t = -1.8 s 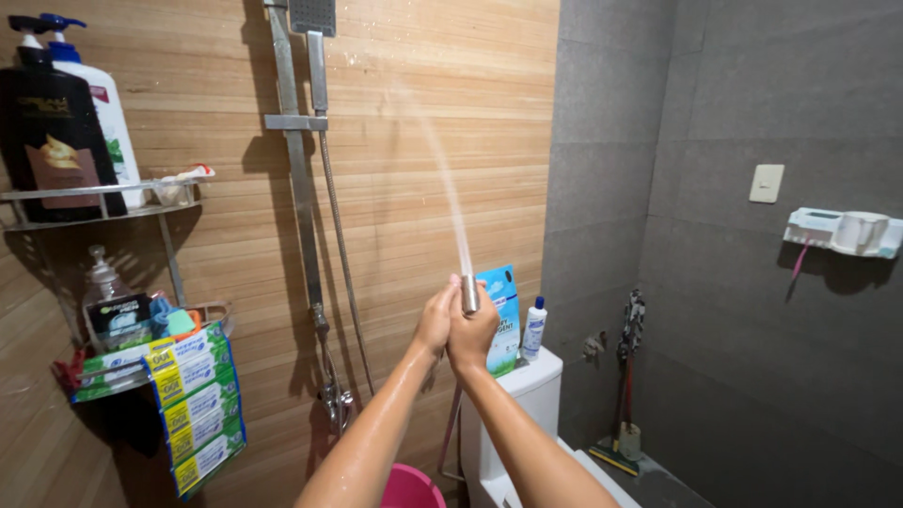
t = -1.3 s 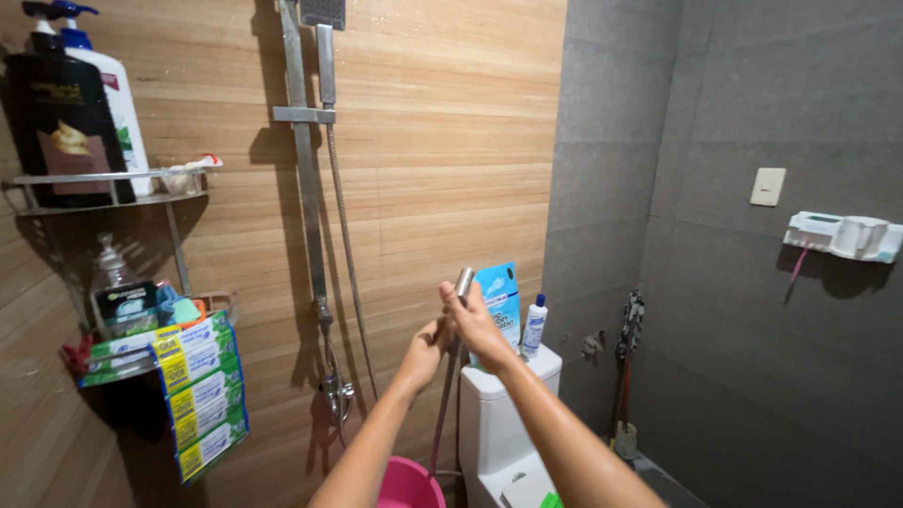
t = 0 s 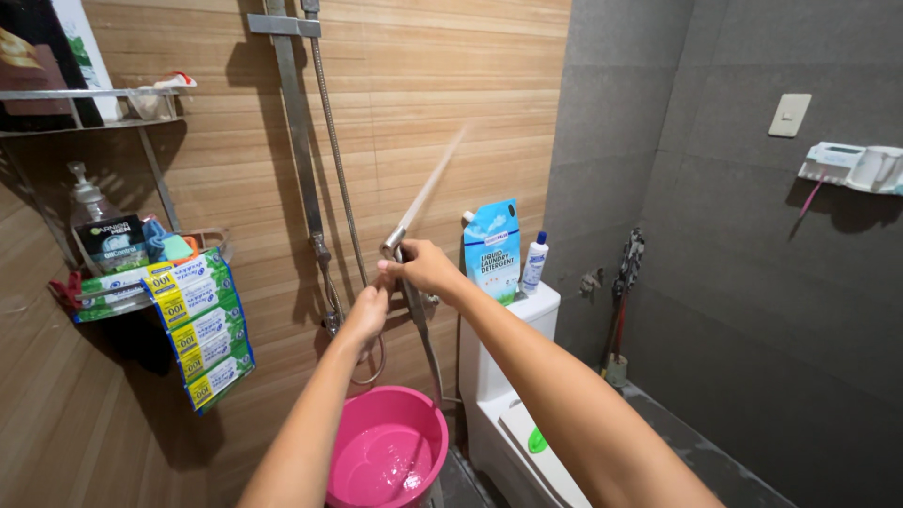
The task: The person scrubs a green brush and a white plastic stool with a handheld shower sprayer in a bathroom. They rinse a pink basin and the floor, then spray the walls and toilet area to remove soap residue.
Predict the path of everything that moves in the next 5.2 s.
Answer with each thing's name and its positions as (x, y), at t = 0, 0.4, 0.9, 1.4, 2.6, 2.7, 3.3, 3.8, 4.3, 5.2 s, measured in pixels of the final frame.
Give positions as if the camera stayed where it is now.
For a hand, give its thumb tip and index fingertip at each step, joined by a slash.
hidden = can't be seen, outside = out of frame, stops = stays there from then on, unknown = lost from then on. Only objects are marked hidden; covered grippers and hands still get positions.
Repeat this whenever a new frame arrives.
chrome handheld sprayer with hose: (394, 247) (360, 236) (348, 239) (365, 228) (410, 300) (409, 304) (413, 349) (421, 294) (451, 305) (438, 310)
left hand: (389, 276)/(395, 300) (364, 267)/(383, 264) (356, 274)/(375, 271) (368, 262)/(390, 270) (401, 333)/(412, 345) (402, 336)/(412, 347) (417, 376)/(429, 385) (411, 328)/(427, 334) (442, 332)/(453, 344) (426, 345)/(434, 356)
right hand: (380, 266)/(390, 261) (354, 262)/(362, 251) (342, 263)/(347, 248) (356, 252)/(364, 242) (399, 317)/(407, 317) (399, 321)/(406, 318) (412, 367)/(417, 363) (411, 311)/(421, 310) (442, 317)/(450, 321) (427, 327)/(435, 328)

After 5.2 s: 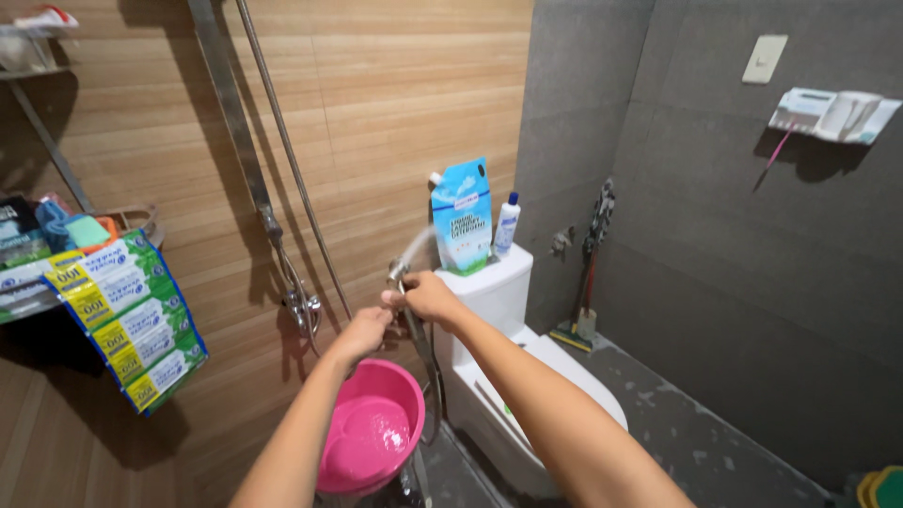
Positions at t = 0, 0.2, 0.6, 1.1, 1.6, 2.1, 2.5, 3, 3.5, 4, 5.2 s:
chrome handheld sprayer with hose: (398, 275) (390, 231) (361, 191) (387, 171) (413, 164) (410, 175) (409, 189) (414, 194) (422, 202) (427, 208) (437, 177)
left hand: (388, 313)/(398, 324) (382, 268)/(403, 271) (371, 230)/(394, 232) (386, 209)/(408, 214) (408, 199)/(431, 210) (405, 208)/(424, 220) (401, 223)/(423, 235) (405, 226)/(427, 236) (413, 234)/(429, 246) (417, 240)/(433, 253) (427, 206)/(442, 229)
right hand: (386, 296)/(396, 295) (377, 253)/(392, 247) (352, 218)/(363, 202) (372, 195)/(390, 188) (398, 187)/(411, 179) (394, 195)/(413, 195) (395, 206)/(413, 202) (400, 213)/(419, 214) (409, 220)/(422, 228) (412, 225)/(425, 233) (420, 193)/(435, 194)

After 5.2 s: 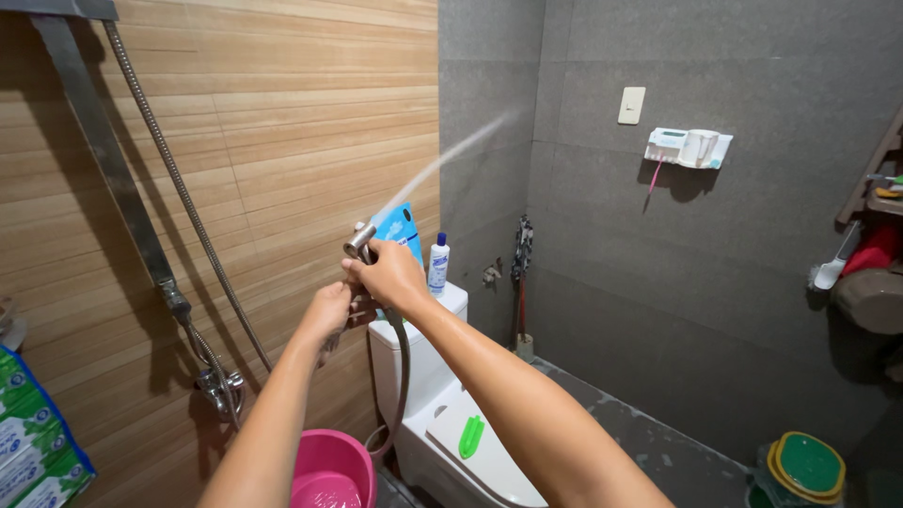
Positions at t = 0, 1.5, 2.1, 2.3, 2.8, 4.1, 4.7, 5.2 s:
chrome handheld sprayer with hose: (360, 244) (317, 204) (269, 173) (246, 175) (264, 136) (424, 186) (480, 186) (465, 174)
left hand: (353, 271)/(371, 292) (261, 201)/(286, 208) (248, 125)/(264, 131) (222, 156)/(208, 121) (265, 61)/(232, 7) (398, 199)/(402, 194) (470, 193)/(492, 210) (459, 183)/(479, 191)
right hand: (344, 262)/(359, 260) (299, 206)/(306, 206) (263, 183)/(274, 176) (242, 180)/(253, 172) (252, 137)/(259, 135) (415, 181)/(417, 194) (467, 182)/(469, 195) (452, 170)/(458, 186)

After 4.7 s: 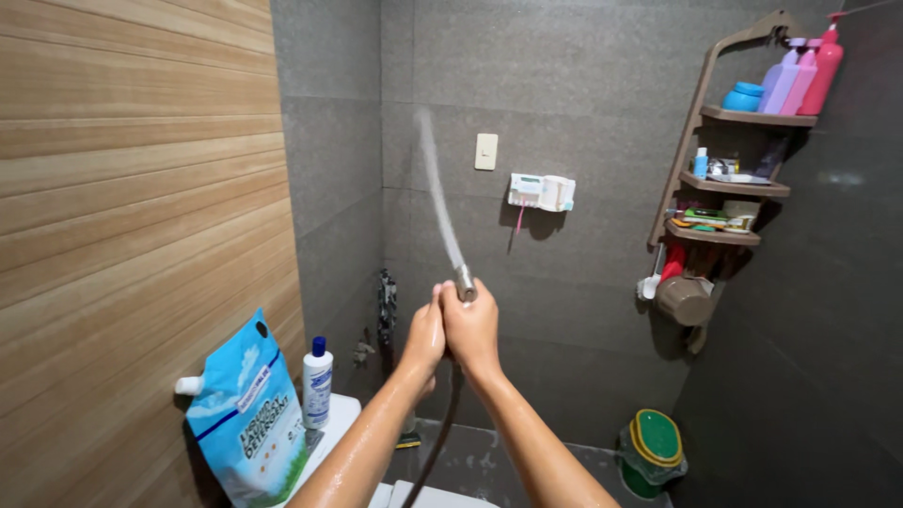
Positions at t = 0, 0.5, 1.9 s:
chrome handheld sprayer with hose: (466, 285) (453, 276) (545, 316)
left hand: (435, 290)/(464, 305) (423, 282)/(450, 287) (526, 318)/(540, 327)
right hand: (447, 283)/(449, 298) (434, 274)/(442, 293) (531, 308)/(539, 331)

